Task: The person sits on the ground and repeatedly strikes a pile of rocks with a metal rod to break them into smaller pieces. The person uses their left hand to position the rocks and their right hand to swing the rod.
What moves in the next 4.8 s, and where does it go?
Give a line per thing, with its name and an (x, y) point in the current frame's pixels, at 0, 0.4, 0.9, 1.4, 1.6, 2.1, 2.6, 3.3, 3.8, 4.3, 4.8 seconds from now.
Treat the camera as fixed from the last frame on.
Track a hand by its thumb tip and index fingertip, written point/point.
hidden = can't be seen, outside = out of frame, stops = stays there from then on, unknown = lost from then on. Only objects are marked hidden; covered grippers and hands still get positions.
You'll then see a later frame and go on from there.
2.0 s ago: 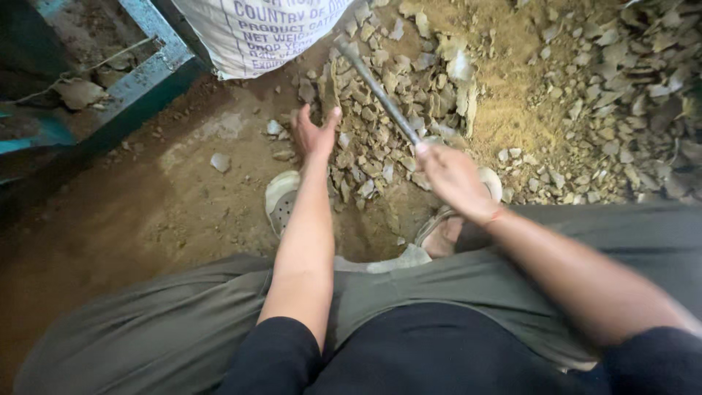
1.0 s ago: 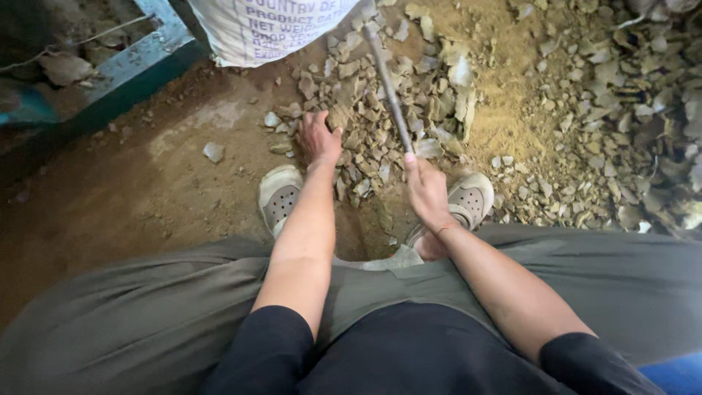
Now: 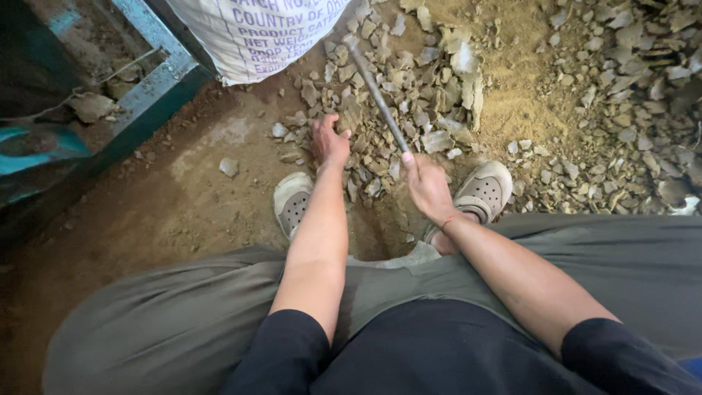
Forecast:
metal rod: (381, 104) (382, 112) (381, 107) (390, 115) (390, 151) (385, 150) (387, 148) (383, 146) (384, 153) (391, 151) (547, 77)
long brown rock slab: (351, 113) (353, 121) (352, 120) (359, 118) (352, 126) (352, 127) (354, 123) (337, 114) (337, 121) hidden hidden
left hand: (348, 134)/(335, 119) (346, 137)/(338, 121) (346, 133)/(335, 123) (348, 134)/(334, 125) (348, 131)/(338, 122) (353, 128)/(344, 126) (351, 122)/(345, 120) (336, 121)/(333, 123) (333, 134)/(334, 131) (330, 127)/(329, 126) (458, 152)/(465, 140)
right hand: (407, 162)/(409, 176) (411, 166)/(418, 185) (409, 166)/(409, 183) (410, 170)/(413, 184) (405, 174)/(408, 192) (405, 177)/(409, 193) (407, 180)/(410, 197) (405, 178)/(413, 191) (402, 175)/(408, 189) (406, 176)/(412, 190) (541, 142)/(523, 163)

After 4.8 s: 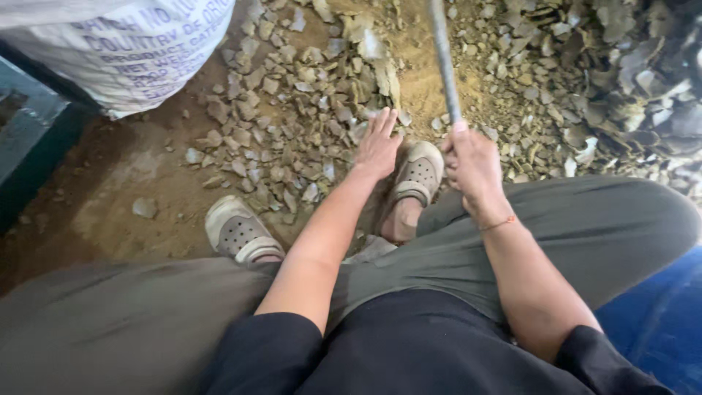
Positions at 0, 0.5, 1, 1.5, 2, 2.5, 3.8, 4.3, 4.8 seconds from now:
metal rod: (446, 68) (445, 59) (438, 60) (435, 72) (348, 137) (330, 144) (331, 158) (323, 162) (351, 135)
flat tan rock flake: hidden (387, 118) (387, 118) (371, 129) (295, 122) (288, 137) (289, 138) (288, 147) hidden
left hand: (389, 147)/(394, 135) (397, 153)/(402, 142) (396, 158)/(400, 143) (398, 139)/(399, 134) (285, 135)/(276, 138) (283, 150)/(275, 153) (278, 146)/(273, 146) (277, 149)/(273, 145) (265, 154)/(258, 149)
right hand: (454, 128)/(443, 151) (452, 115)/(443, 139) (445, 120)/(436, 141) (442, 125)/(433, 146) (376, 165)/(378, 188) (357, 174)/(364, 188) (357, 186)/(367, 200) (356, 195)/(368, 207) (371, 181)/(378, 197)

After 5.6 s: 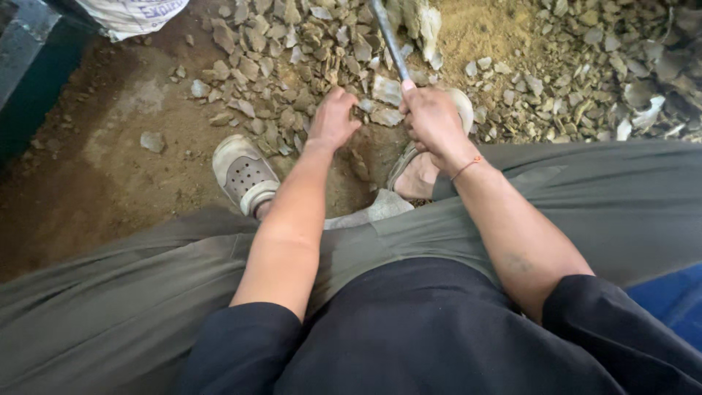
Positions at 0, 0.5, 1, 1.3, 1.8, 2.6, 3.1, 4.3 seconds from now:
metal rod: (393, 46) (329, 86) (331, 126) (326, 132) (365, 152) (507, 42) (437, 31) (333, 92)
small brown rock shard: (353, 108) (293, 88) (285, 97) (284, 99) (246, 87) hidden hidden hidden
small pale rock flake: (386, 90) (386, 90) (386, 90) (386, 90) (386, 90) (387, 90) (360, 69) (272, 93)
left hand: (359, 123)/(354, 103) (282, 92)/(274, 97) (274, 93)/(270, 94) (271, 94)/(267, 95) (249, 86)/(252, 97) (393, 124)/(401, 104) (351, 64)/(351, 55) (280, 90)/(274, 87)
right hand: (409, 85)/(406, 115) (358, 128)/(365, 145) (356, 147)/(373, 162) (355, 151)/(372, 167) (395, 165)/(412, 174) (537, 83)/(547, 93) (476, 81)/(489, 88) (377, 143)/(391, 159)

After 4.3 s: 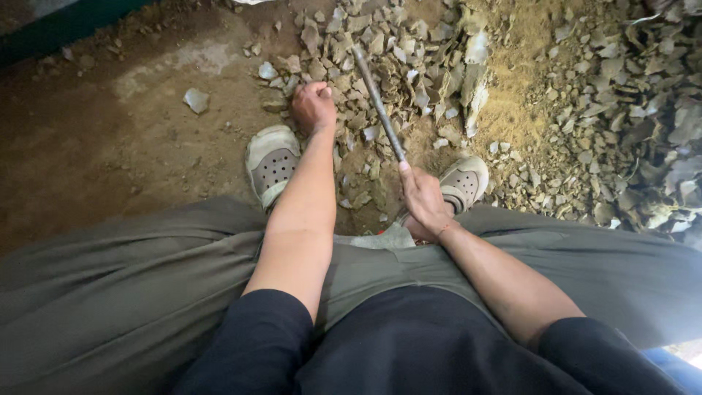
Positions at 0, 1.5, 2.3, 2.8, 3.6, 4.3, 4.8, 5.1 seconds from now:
metal rod: (381, 111) (431, 126) (456, 104) (446, 116) (452, 91) (460, 60) (381, 80) (366, 100)
large tan rock slab: hidden (486, 68) (486, 68) (486, 68) (477, 58) (344, 59) (340, 87) (336, 92)
left hand: (328, 92)/(324, 88) (383, 89)/(380, 79) (386, 86)/(387, 67) (388, 83)/(391, 66) (450, 71)/(464, 67) (334, 95)/(320, 87) (334, 98)/(321, 90) (327, 101)/(316, 91)
right hand: (406, 170)/(410, 189) (433, 170)/(422, 195) (448, 155)/(432, 177) (442, 153)/(430, 174) outside (472, 138)/(459, 167) (396, 136)/(394, 158) (386, 133)/(389, 154)

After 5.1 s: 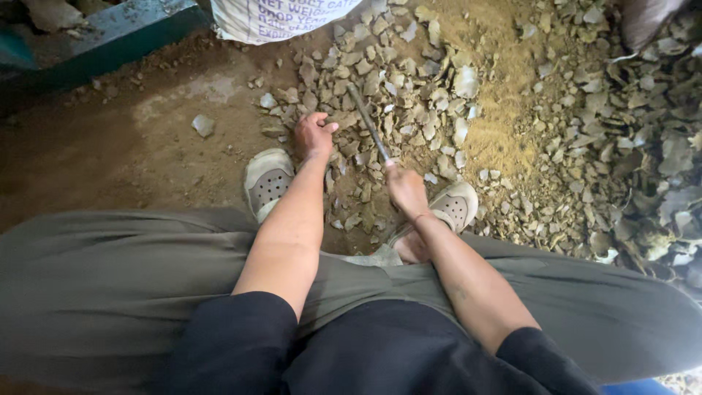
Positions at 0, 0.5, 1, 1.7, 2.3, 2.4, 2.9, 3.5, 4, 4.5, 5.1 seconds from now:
metal rod: (372, 128) (372, 127) (371, 114) (358, 137) (366, 115) (355, 122) (348, 130) (386, 101) (515, 101) outside outside
brown rock flake: hidden hidden (293, 54) (311, 80) (327, 85) (328, 92) hidden hidden hidden hidden hidden
rounded whitish rock flake: (465, 81) (465, 81) (465, 81) (465, 81) (465, 81) (465, 81) (465, 81) (465, 81) (465, 81) (465, 81) (387, 107)
left hand: (335, 127)/(324, 118) (331, 136)/(326, 129) (287, 68)/(281, 69) (305, 84)/(303, 82) (320, 91)/(314, 91) (318, 91)/(314, 91) (316, 94)/(314, 94) (311, 91)/(311, 89) (394, 41)/(382, 29) (475, 54)/(484, 3) (388, 106)/(378, 93)
right hand: (390, 159)/(393, 179) (393, 160)/(394, 179) (389, 161)/(389, 179) (378, 166)/(379, 186) (377, 169)/(377, 186) (371, 169)/(373, 186) (367, 157)/(371, 176) (395, 150)/(395, 167) (570, 158)/(580, 171) outside outside

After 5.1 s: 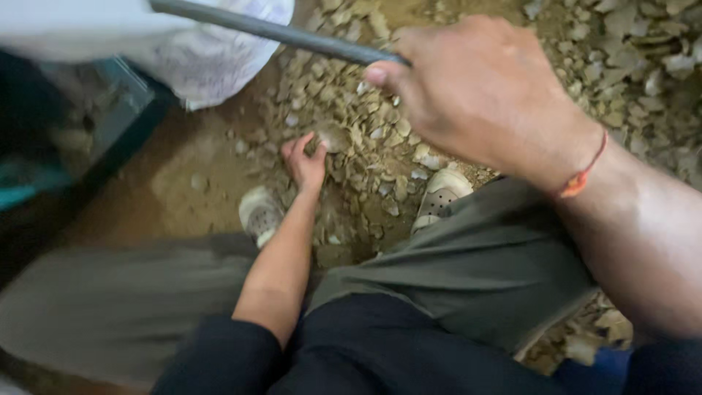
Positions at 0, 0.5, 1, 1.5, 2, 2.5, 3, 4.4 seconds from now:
metal rod: (302, 39) (337, 136) (357, 160) (381, 144) (374, 149) (358, 141) (366, 138) (354, 146)
rounded whitish rock flake: (332, 138) (344, 127) (337, 125) (337, 123) (337, 123) hidden hidden hidden
left hand: (324, 140)/(310, 133) (334, 147)/(326, 137) (339, 151)/(333, 134) (344, 157)/(331, 133) (343, 158)/(333, 137) (323, 158)/(290, 148) (315, 151)/(308, 148) (326, 149)/(317, 152)
right hand: (370, 74)/(420, 78) (385, 162)/(420, 168) (378, 188)/(386, 210) (392, 169)/(394, 195) (383, 180)/(391, 201) (379, 185)/(389, 199) (380, 185)/(388, 202) (372, 183)/(383, 199)

